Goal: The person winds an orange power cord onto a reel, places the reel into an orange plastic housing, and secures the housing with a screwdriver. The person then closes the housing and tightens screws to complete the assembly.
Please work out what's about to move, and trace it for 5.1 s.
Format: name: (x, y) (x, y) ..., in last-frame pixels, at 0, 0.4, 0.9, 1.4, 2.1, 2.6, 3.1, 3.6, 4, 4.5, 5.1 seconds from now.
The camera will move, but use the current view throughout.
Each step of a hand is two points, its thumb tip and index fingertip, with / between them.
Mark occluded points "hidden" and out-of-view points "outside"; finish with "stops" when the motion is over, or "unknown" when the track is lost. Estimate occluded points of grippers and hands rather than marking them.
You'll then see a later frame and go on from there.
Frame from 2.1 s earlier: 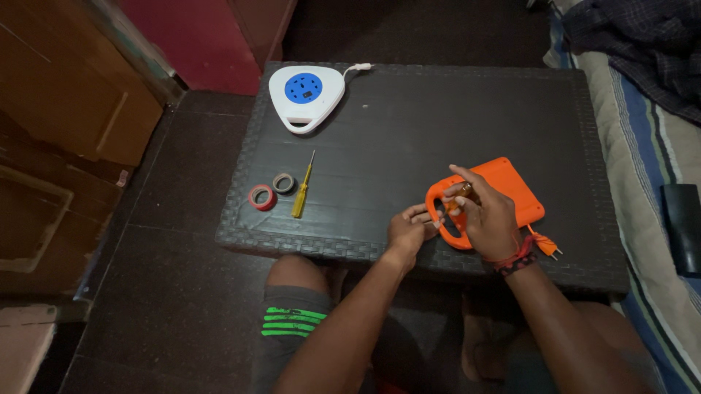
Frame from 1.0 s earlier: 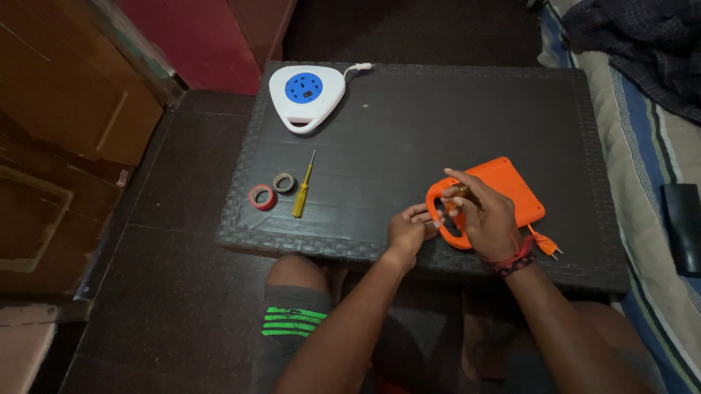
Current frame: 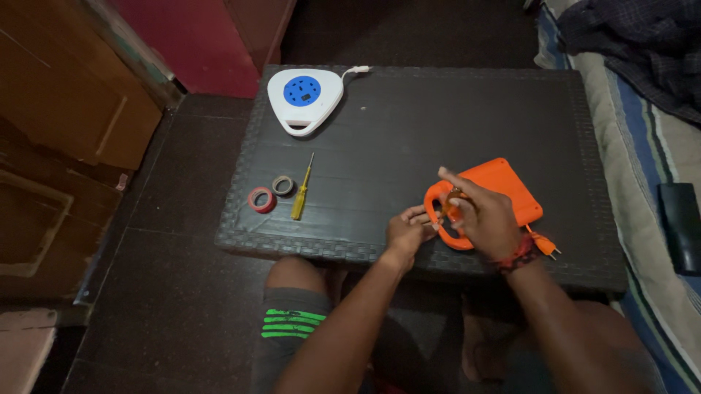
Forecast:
right hand: (454, 200)/(443, 172) (452, 200)/(442, 175) (450, 203)/(437, 168) (439, 200)/(435, 182) (443, 206)/(441, 167) (444, 204)/(431, 182) (446, 207)/(436, 177) (444, 202)/(444, 184) (436, 207)/(454, 196) (451, 211)/(438, 179) (445, 199)/(456, 197)

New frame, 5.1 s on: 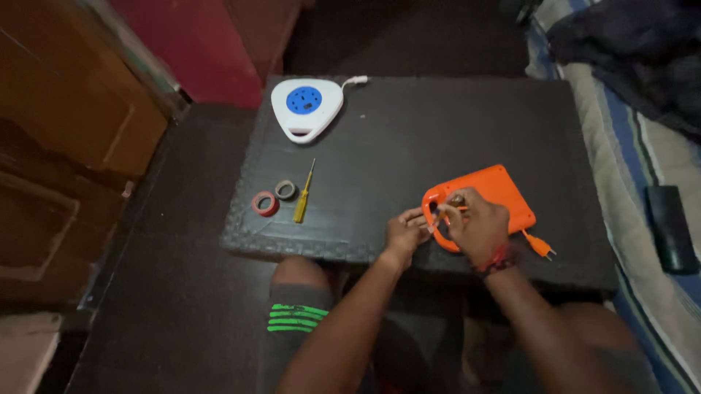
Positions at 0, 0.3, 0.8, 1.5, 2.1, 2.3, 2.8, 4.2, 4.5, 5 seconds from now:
orange plastic cord reel housing: (482, 207) (480, 204) (422, 189) (448, 201) (444, 193) (441, 189) (452, 201) (463, 176) stops
amber-handled screwdriver: (451, 207) (453, 204) (483, 208) (506, 220) (463, 180) (460, 160) (462, 141) (459, 125) stops
left hand: (429, 226)/(428, 210) (433, 218)/(428, 206) (388, 193)/(372, 177) (409, 218)/(396, 214) (402, 156)/(403, 154) (410, 161)/(401, 155) (437, 162)/(437, 162) (436, 158)/(429, 146) (441, 161)/(431, 144) (442, 166)/(429, 149)
right hand: (442, 202)/(452, 199) (447, 203)/(450, 197) (498, 182)/(497, 185) (504, 180)/(492, 179) (469, 143)/(458, 142) (480, 129)/(465, 132) (481, 116)/(478, 109) (464, 117)/(475, 98) stops

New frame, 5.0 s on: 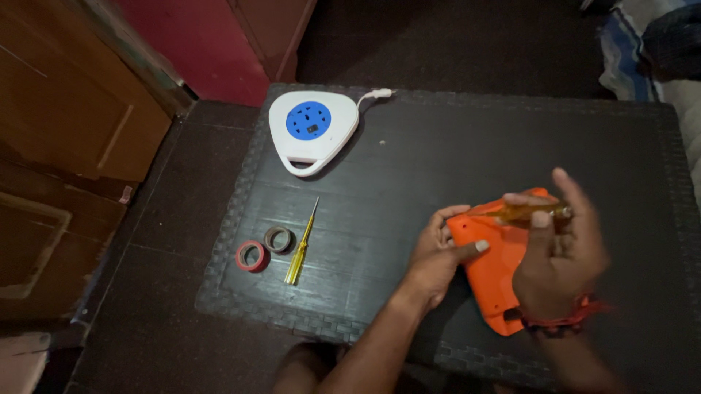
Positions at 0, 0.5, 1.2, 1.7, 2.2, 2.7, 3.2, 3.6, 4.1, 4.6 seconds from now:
orange plastic cord reel housing: (513, 260) (519, 264) (520, 265) (511, 279) stops
amber-handled screwdriver: (522, 214) (531, 216) (499, 224) (460, 228) (470, 229) (457, 230) (458, 231) (461, 225) (457, 229) (465, 225)
left hand: (485, 242)/(468, 208) (484, 247)/(477, 208) (486, 244)/(475, 211) (468, 244)/(461, 227) (464, 248)/(465, 230) (463, 249)/(465, 227) (468, 248)/(461, 225) (463, 247)/(462, 227) (468, 249)/(462, 228) (461, 245)/(461, 225)
right hand: (541, 206)/(556, 174) (552, 209)/(564, 177) (500, 220)/(509, 186) (473, 234)/(447, 200) (450, 229)/(478, 226) (449, 231)/(445, 212) (458, 234)/(449, 200) (448, 230)/(462, 215) (462, 235)/(443, 200) (456, 226)/(467, 216)

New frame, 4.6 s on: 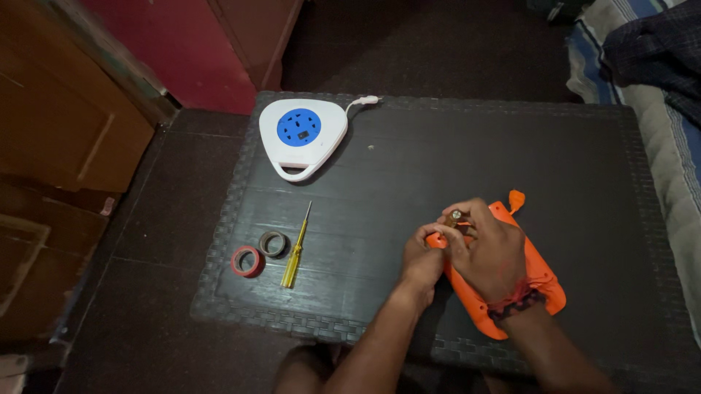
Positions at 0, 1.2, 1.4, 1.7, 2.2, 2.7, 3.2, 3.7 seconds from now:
orange plastic cord reel housing: (497, 269) (499, 269) (499, 269) (498, 268) (499, 271) (497, 268) (496, 268) (470, 246)
amber-handled screwdriver: (451, 221) (449, 226) (447, 227) (445, 222) (446, 227) (455, 222) (458, 228) (488, 219)
left hand: (448, 242)/(447, 224) (451, 247)/(451, 225) (454, 247)/(448, 228) (450, 241)/(448, 229) (453, 247)/(448, 225) (448, 242)/(445, 227) (447, 236)/(446, 224) (445, 230)/(407, 211)
right hand: (443, 222)/(453, 213) (441, 228)/(446, 208) (447, 228)/(432, 204) (430, 228)/(446, 215) (452, 234)/(430, 198) (448, 223)/(447, 216) (441, 226)/(451, 215) (492, 205)/(499, 197)

